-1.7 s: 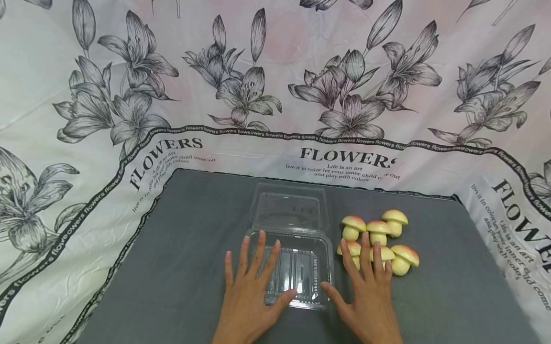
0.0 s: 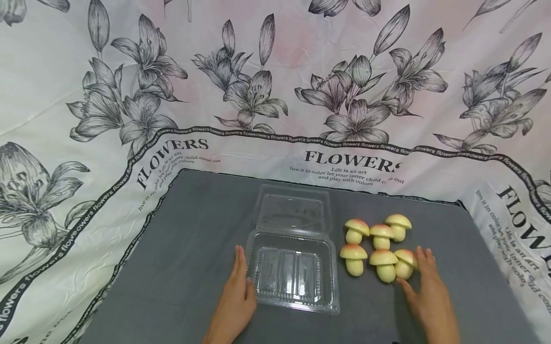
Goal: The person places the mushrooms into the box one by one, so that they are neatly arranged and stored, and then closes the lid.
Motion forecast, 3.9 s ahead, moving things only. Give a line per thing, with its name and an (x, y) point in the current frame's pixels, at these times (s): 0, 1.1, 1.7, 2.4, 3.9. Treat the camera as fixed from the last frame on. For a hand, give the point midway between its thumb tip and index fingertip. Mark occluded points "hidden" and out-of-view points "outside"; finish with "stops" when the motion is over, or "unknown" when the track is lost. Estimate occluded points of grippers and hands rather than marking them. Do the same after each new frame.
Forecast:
yellow toy mushroom with red-tinged cap: (405, 263) (408, 263) (413, 257) (399, 247) (325, 248)
right hand: (412, 260) (413, 263) (418, 258) (405, 250) (332, 250)

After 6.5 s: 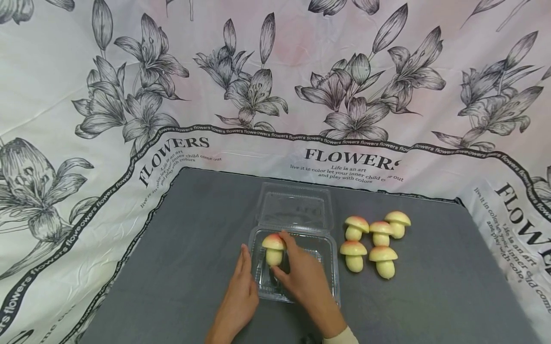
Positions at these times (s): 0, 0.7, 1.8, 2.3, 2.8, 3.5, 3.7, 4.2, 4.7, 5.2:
right hand: (282, 249) (276, 249) (271, 251) (273, 250) (275, 250) (283, 242) (286, 240) (300, 232) (317, 227) (332, 225)

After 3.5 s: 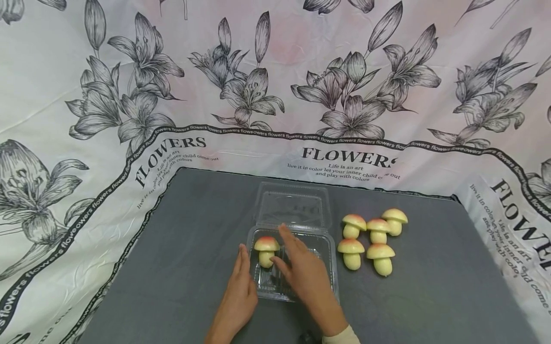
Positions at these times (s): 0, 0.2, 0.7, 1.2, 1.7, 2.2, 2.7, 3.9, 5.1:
right hand: (280, 241) (283, 239) (297, 231) (314, 226) (330, 224) (348, 226) (365, 228) (381, 248) (386, 257)

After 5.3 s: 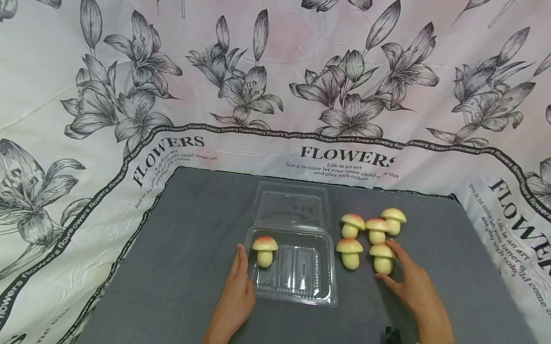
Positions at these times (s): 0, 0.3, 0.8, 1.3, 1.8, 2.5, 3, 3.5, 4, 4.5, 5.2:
yellow toy mushroom with red-tinged cap: (382, 258) (382, 257) (382, 257) (383, 258) (383, 253) (369, 248) (357, 246) (346, 245) (334, 245) (318, 246) (303, 248)
right hand: (385, 257) (385, 258) (386, 258) (387, 257) (386, 253) (375, 249) (363, 248) (350, 247) (338, 248) (324, 249) (309, 249)

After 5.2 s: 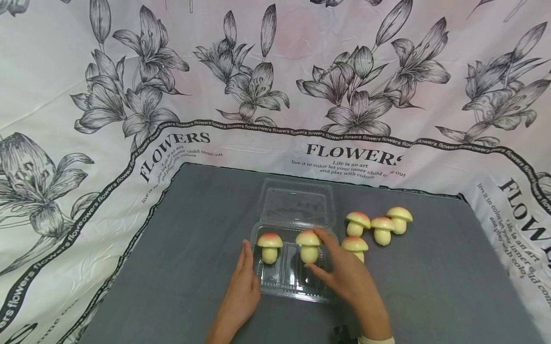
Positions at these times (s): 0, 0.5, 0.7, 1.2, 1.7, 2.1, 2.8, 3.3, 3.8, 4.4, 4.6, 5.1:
yellow toy mushroom with red-tinged cap: (309, 246) (304, 246) (302, 247) (298, 248) stops
right hand: (314, 247) (308, 247) (307, 247) (304, 249) (300, 249) (300, 249) (299, 249) (299, 249) (299, 249) (299, 248) (300, 246) (315, 236)

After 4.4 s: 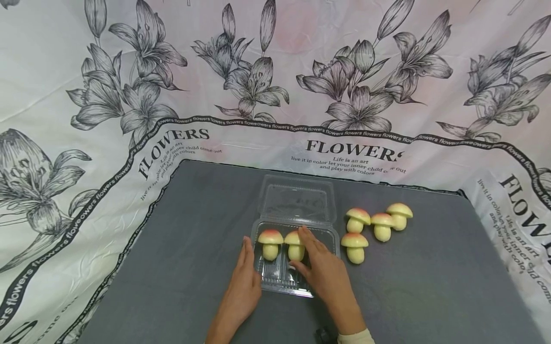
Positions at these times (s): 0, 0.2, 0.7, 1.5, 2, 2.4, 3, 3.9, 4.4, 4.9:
right hand: (299, 245) (300, 243) (315, 233) (347, 229) (357, 237) (357, 243) (356, 248) (361, 246) stops

